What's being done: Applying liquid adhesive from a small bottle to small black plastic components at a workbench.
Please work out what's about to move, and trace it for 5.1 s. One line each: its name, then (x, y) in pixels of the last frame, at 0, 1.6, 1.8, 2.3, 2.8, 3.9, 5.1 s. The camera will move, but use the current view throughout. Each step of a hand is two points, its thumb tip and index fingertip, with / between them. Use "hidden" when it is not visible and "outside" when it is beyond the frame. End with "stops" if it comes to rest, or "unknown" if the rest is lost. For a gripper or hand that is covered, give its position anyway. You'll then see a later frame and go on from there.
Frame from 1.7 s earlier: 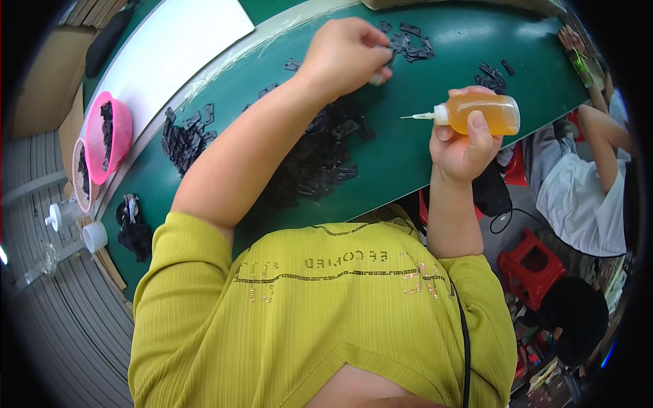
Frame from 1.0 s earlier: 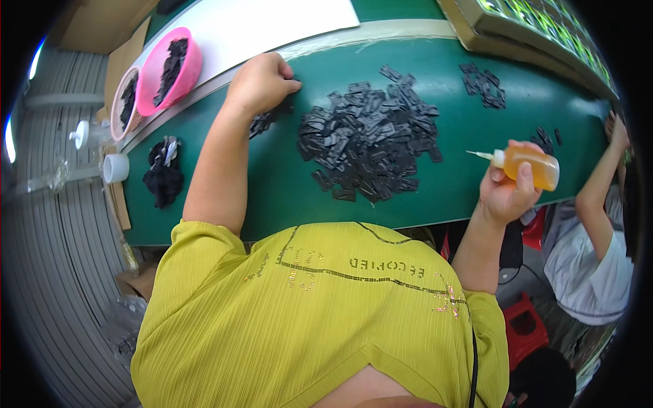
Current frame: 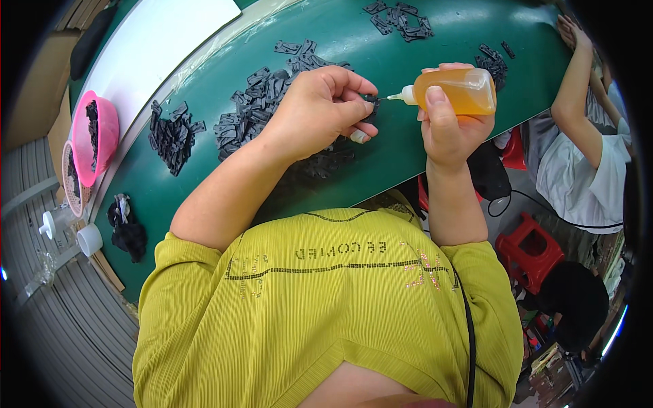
squeeze bottle of amber glue: (453, 92) (473, 95) (481, 84) (482, 84) (473, 81) (453, 93) (437, 102)
small black plastic piece: (371, 101) (374, 106) (379, 56) hidden hidden hidden hidden
small black plastic piece: hidden hidden hidden hidden (166, 104) (370, 101) (373, 106)
left hand: (371, 105)/(371, 94) (373, 97)/(372, 91) (377, 49)/(377, 40) (206, 59)/(194, 65) (171, 97)/(160, 103) (369, 107)/(368, 96) (370, 102)/(369, 96)
right hand: (429, 90)/(445, 70) (458, 92)/(460, 68) (485, 85)/(472, 62) (482, 86)/(476, 63) (474, 81)/(465, 58) (431, 90)/(445, 71) (409, 108)/(425, 80)

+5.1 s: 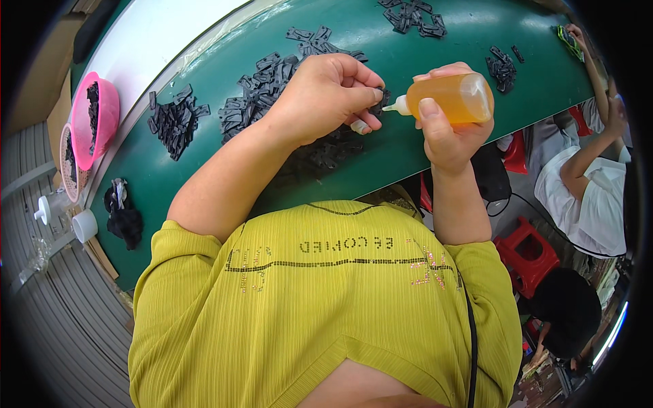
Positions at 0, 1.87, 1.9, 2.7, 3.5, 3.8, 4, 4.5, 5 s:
squeeze bottle of amber glue: (449, 99) (478, 98) (476, 99) (460, 94) (456, 103) (451, 100) (484, 93) (489, 93) (486, 89)
right hand: (420, 103)/(437, 76) (467, 94)/(475, 68) (463, 94)/(474, 68) (432, 90)/(452, 71) (430, 105)/(446, 78) (423, 103)/(441, 79) (475, 92)/(477, 69) (485, 90)/(484, 67) (483, 87)/(482, 62)

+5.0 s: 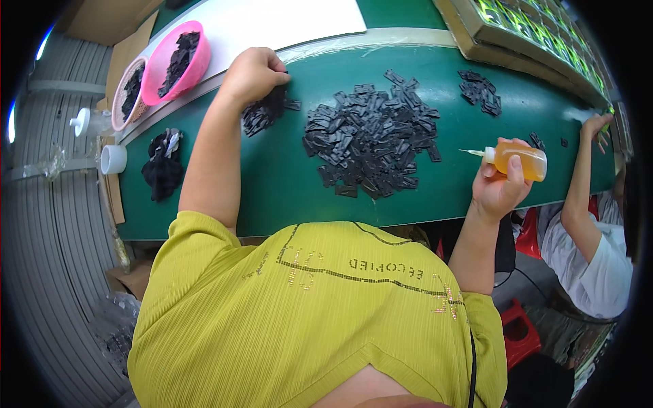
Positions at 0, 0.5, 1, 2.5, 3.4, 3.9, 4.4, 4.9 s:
squeeze bottle of amber glue: (518, 161) (519, 164) (502, 159) (496, 163) (526, 162) (520, 160) (509, 167) (486, 169)
small black plastic piece: hidden (434, 125) (438, 143) hidden hidden hidden hidden hidden
left hand: (286, 79)/(277, 74) (436, 137)/(441, 124) (440, 151)/(439, 139) unknown
right hand: (517, 159)/(520, 141) (515, 161)/(519, 146) (487, 151)/(501, 140) (477, 160)/(492, 143) (526, 163)/(525, 144) (513, 151)/(518, 146) (504, 163)/(507, 148) (471, 164)/(487, 148)

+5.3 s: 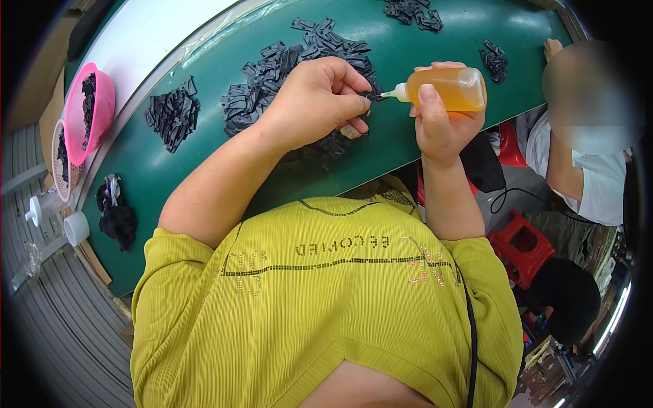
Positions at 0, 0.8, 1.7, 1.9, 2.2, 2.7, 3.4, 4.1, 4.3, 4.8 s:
squeeze bottle of amber glue: (445, 90) (441, 106) (469, 87) (470, 88) (483, 90) (451, 80) (469, 42) (423, 8) (403, 14) (382, 20)
small black plastic piece: hidden hidden hidden hidden hidden hidden (186, 64) (312, 45) (311, 49) (309, 55)
left hand: (366, 102)/(364, 93) (371, 100)/(365, 92) outside (377, 16)/(369, 10) (235, 53)/(219, 48) (196, 87)/(185, 89) (171, 44)/(172, 56) (302, 51)/(305, 43) (306, 53)/(309, 45) (309, 60)/(311, 52)
right hand: (421, 88)/(439, 68) (416, 109)/(432, 81) (465, 87)/(463, 67) (467, 87)/(463, 66) (481, 90)/(478, 69) (441, 76)/(447, 66) (459, 37)/(464, 27) (421, 5)/outside (385, 13)/outside (359, 24)/(373, 2)

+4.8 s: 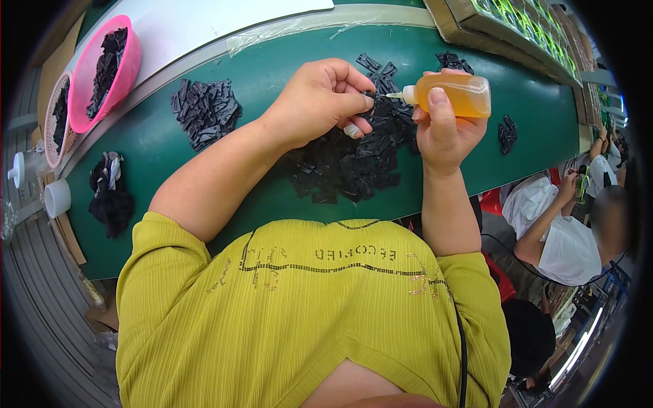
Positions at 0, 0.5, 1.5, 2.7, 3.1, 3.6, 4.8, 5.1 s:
squeeze bottle of amber glue: (451, 96) (455, 98) (447, 103) (505, 154) (492, 153) (485, 143) (504, 113) (490, 60)
small black plastic piece: (371, 96) (373, 97) (372, 103) (414, 78) hidden hidden hidden hidden
left hand: (372, 101)/(372, 92) (373, 102)/(373, 93) (373, 95)/(373, 90) (420, 69)/(414, 62) (446, 151)/(440, 135) (191, 76)/(178, 80) (358, 65)/(357, 56) (370, 54)/(371, 36)
right hand: (432, 91)/(449, 76) (435, 92)/(450, 76) (428, 102)/(441, 79) (512, 155)/(506, 137) (496, 150)/(489, 136) (489, 137)/(483, 127) (512, 112)/(502, 100) (496, 60)/(482, 46)

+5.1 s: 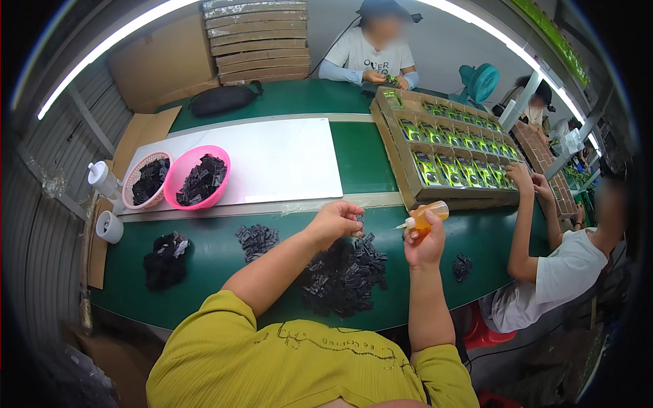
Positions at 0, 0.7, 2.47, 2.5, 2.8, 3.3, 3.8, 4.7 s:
squeeze bottle of amber glue: (428, 215) (410, 222) (395, 219) (395, 220) (399, 219) (391, 223) (385, 223) (456, 217)
small black plastic piece: (359, 218) (354, 223) (358, 230) (358, 230) (357, 231) (358, 232) hidden hidden
left hand: (359, 226)/(361, 214) (354, 224)/(355, 218) (356, 232)/(358, 228) stops
right hand: (431, 213)/(424, 207) (411, 220)/(408, 215) (384, 218)/(392, 211) (384, 218)/(392, 212) (389, 217)/(396, 212) (379, 225)/(387, 216) (375, 224)/(383, 217) (458, 210)/(454, 207)

